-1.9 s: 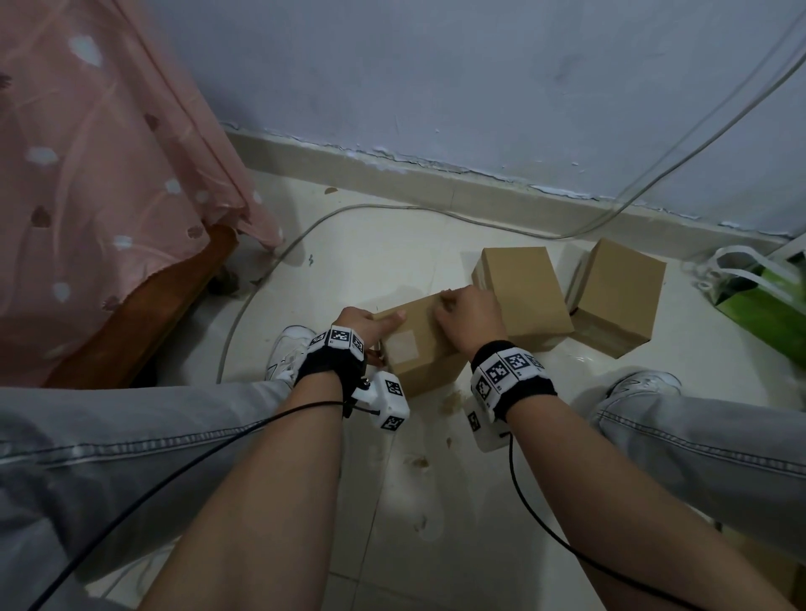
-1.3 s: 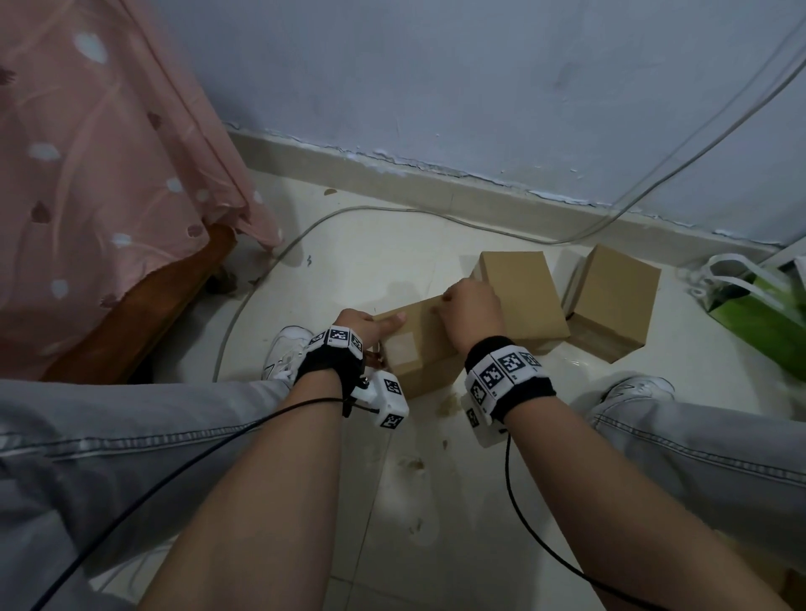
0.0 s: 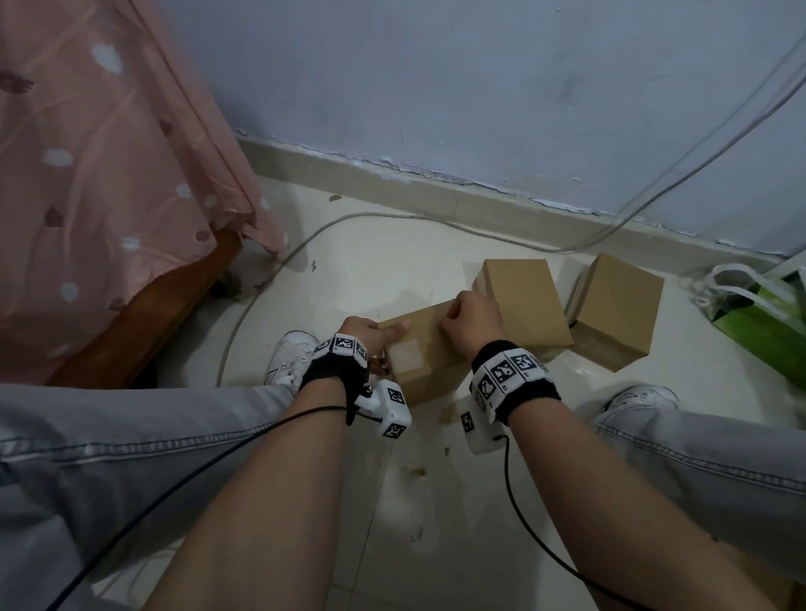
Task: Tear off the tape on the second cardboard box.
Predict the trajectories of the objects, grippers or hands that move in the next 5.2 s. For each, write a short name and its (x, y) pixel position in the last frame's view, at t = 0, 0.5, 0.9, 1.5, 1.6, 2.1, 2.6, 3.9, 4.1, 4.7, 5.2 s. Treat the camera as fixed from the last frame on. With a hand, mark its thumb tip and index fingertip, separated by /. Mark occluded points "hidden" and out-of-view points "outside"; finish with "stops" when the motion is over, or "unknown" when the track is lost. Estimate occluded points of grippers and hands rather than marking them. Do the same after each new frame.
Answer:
clear tape strip: hidden hidden hidden hidden hidden hidden hidden (446, 305) (440, 310) (487, 299) (471, 301)
left hand: (417, 320)/(391, 344) (417, 321)/(391, 343) (415, 321)/(391, 342) (416, 323)/(392, 343) (416, 321)/(392, 344) (416, 322)/(390, 339) (414, 323)/(391, 343) (385, 335)/(387, 322) (416, 370)/(418, 295) (387, 382)/(371, 316) (428, 388)/(401, 316)
right hand: (449, 318)/(451, 319) (450, 312)/(440, 319) (462, 307)/(460, 320) (449, 325)/(450, 323) (448, 324)/(450, 322) (445, 322)/(452, 320) (454, 322)/(455, 327) (464, 295)/(459, 291) (455, 296)/(453, 295) (509, 308)/(514, 289) (491, 286)/(479, 283)

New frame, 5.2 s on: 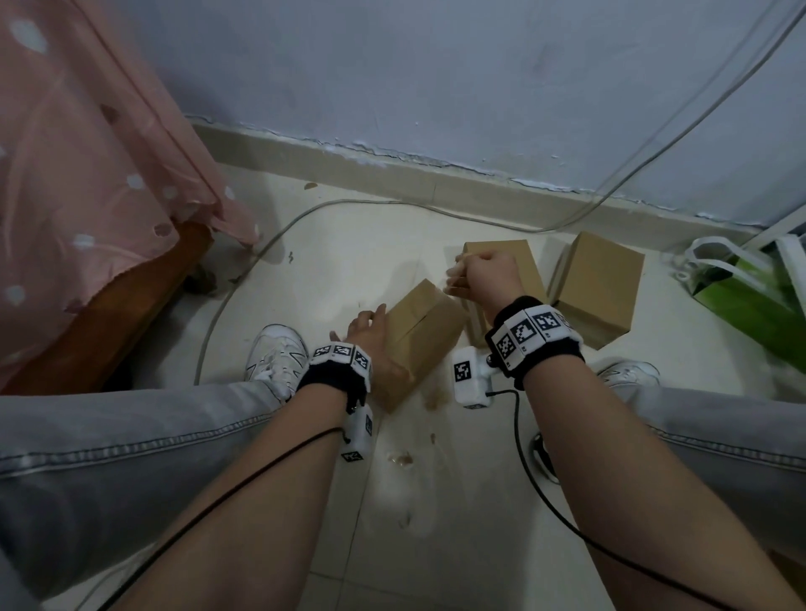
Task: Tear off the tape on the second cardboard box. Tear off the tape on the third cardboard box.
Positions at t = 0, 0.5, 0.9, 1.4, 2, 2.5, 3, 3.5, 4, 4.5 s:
small brown cardboard box: (417, 340) (415, 338) (407, 328) (411, 334) (422, 340) (420, 327) (417, 328) (401, 326) (387, 317) (405, 316)
clear tape strip: (448, 285) (451, 270) (491, 244) (460, 243) (464, 260) (463, 272) (410, 310) (496, 257) (469, 331) (433, 389)
left hand: (410, 376)/(379, 304) (409, 376)/(383, 314) (386, 369)/(366, 306) (392, 382)/(368, 304) (449, 348)/(431, 284) (424, 346)/(383, 280) (410, 360)/(377, 288) (384, 363)/(349, 300) (372, 348)/(332, 296) (390, 352)/(355, 291)
right hand: (468, 268)/(456, 266) (504, 233)/(492, 233) (576, 235)/(559, 226) (504, 201)/(491, 197) (473, 186)/(459, 181) (489, 212)/(480, 218) (428, 306)/(424, 302) (511, 253)/(504, 259) (468, 326)/(473, 332) (443, 381)/(437, 382)

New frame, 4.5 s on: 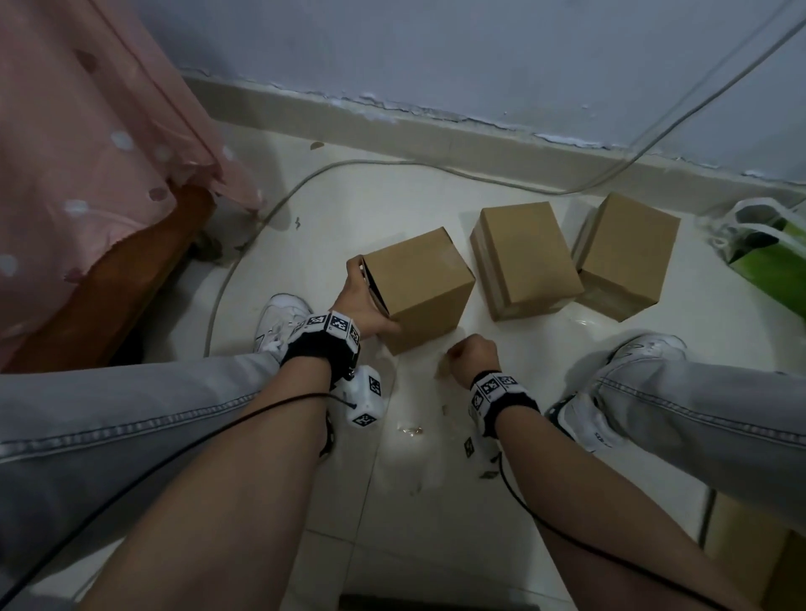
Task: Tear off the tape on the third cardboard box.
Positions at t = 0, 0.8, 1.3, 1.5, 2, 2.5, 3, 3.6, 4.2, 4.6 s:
left hand: (400, 325)/(364, 260) (403, 328)/(368, 260) (403, 328)/(369, 261) (402, 329)/(368, 261) (411, 340)/(369, 251) (430, 326)/(398, 260) stops
right hand: (455, 354)/(450, 355) (466, 356)/(464, 343) (457, 359)/(459, 367) (458, 355)/(469, 343) (476, 248)/(463, 254) (457, 262)/(456, 262) (461, 256)/(457, 263) (458, 254)/(459, 251) (473, 260)/(462, 255) (464, 263)/(456, 264)

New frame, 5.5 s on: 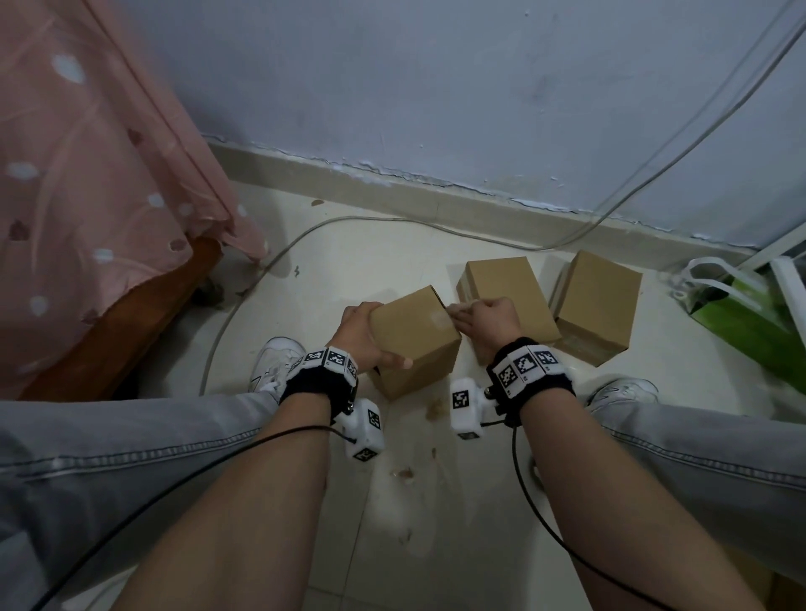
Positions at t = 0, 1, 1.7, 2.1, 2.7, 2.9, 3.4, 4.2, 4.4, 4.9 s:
small brown cardboard box: (414, 339) (404, 353) (410, 365) (415, 358) (406, 344) (401, 339) (404, 331) (410, 334) stops
clear tape strip: (442, 317) (488, 297) (431, 354) (447, 344) (483, 319) (479, 347) (462, 402) (438, 336) (439, 339) (429, 330)
left hand: (407, 364)/(382, 308) (379, 395)/(362, 328) (368, 405)/(360, 345) (398, 394)/(382, 330) (402, 362)/(376, 305) (401, 350)/(364, 301) (409, 343)/(364, 292) (437, 359)/(448, 307) (443, 368)/(448, 334) (418, 336)/(428, 329)
right hand: (473, 312)/(460, 311) (539, 271)/(528, 265) (450, 341)/(476, 343) (466, 330)/(465, 337) (500, 322)/(494, 319) (478, 346)/(489, 351) (467, 409)/(472, 412) (452, 298)/(433, 322) (452, 291)/(431, 320) (436, 329)/(431, 323)

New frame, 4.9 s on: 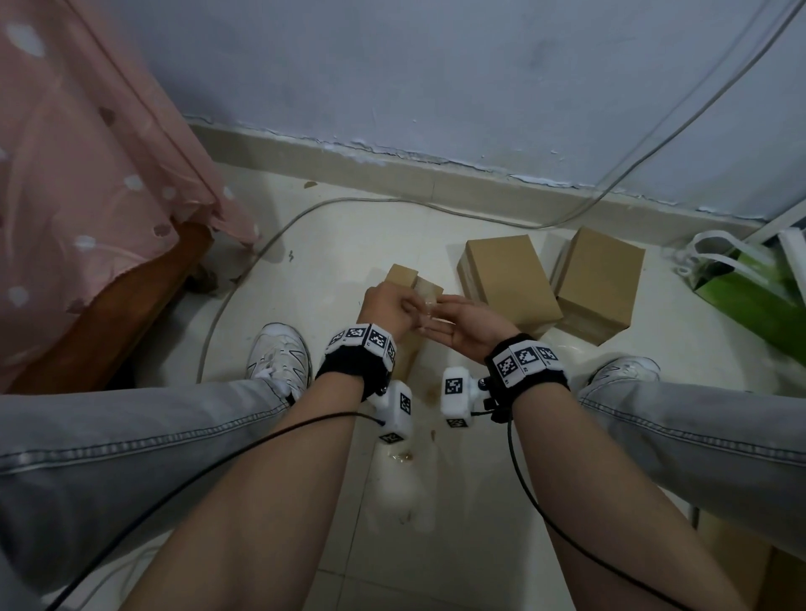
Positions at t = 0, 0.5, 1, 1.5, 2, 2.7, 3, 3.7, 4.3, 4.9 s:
small brown cardboard box: (404, 317) (404, 317) (404, 317) (404, 317) (404, 317) (404, 317) (404, 317) (404, 317) (404, 317) (392, 329)
clear tape strip: (424, 312) (416, 314) (417, 298) (421, 326) (420, 323) (430, 338) (433, 341) (446, 380) (438, 373) hidden
left hand: (413, 318)/(424, 311) (422, 322)/(419, 315) (392, 307)/(394, 299) (421, 333)/(422, 315) (421, 326)/(417, 317) (424, 346)/(426, 324) (418, 328)/(430, 322) (395, 308)/(407, 309) (397, 310)/(405, 313) (387, 388)/(369, 315)
right hand: (431, 311)/(426, 305) (427, 319)/(425, 309) (437, 290)/(436, 291) (424, 334)/(430, 326) (435, 312)/(433, 316) (434, 334)/(438, 336) (440, 349)/(442, 347) (451, 384)/(451, 386) (451, 376)/(445, 378) (416, 330)/(429, 290)

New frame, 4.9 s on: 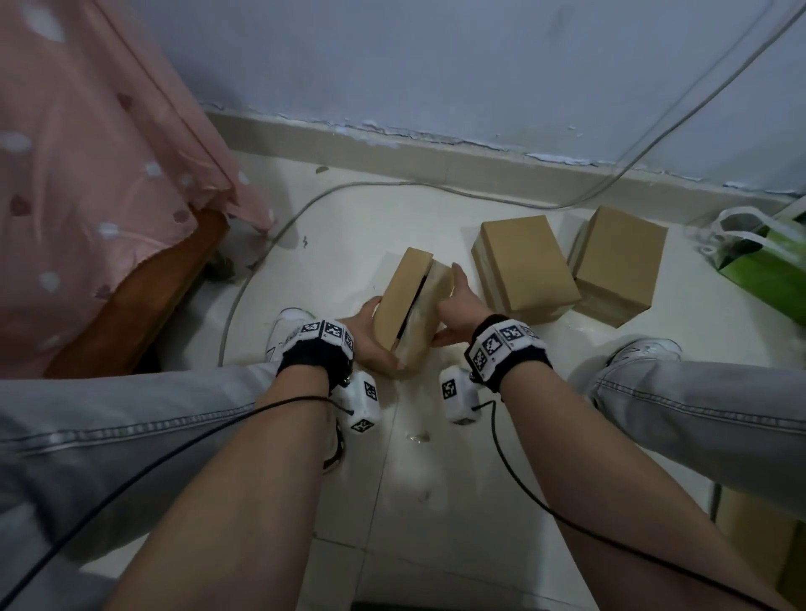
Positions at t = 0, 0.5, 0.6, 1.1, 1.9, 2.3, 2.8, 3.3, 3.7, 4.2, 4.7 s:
small brown cardboard box: (411, 310) (399, 282) (399, 289) (415, 310) (413, 306) (414, 307) (415, 304) (413, 306) (413, 293) (436, 324) (434, 318)
wide clear tape strip: hidden hidden hidden (442, 290) (436, 286) (437, 289) (437, 286) (443, 286) (448, 268) (448, 289) (476, 290)
left hand: (405, 369)/(385, 299) (410, 293)/(379, 229) (418, 305)/(393, 240) (410, 340)/(389, 267) (412, 333)/(392, 269) (412, 335)/(392, 269) (415, 331)/(392, 268) (416, 334)/(392, 269) (403, 333)/(366, 272) (436, 327)/(393, 241) (401, 355)/(383, 286)
right hand: (432, 312)/(445, 272) (445, 279)/(438, 291) (439, 279)/(441, 296) (436, 290)/(454, 312) (446, 290)/(454, 298) (439, 286)/(449, 298) (444, 284)/(444, 297) (462, 287)/(458, 275) (470, 269)/(461, 260) (459, 277)/(445, 278) (505, 277)/(493, 275)

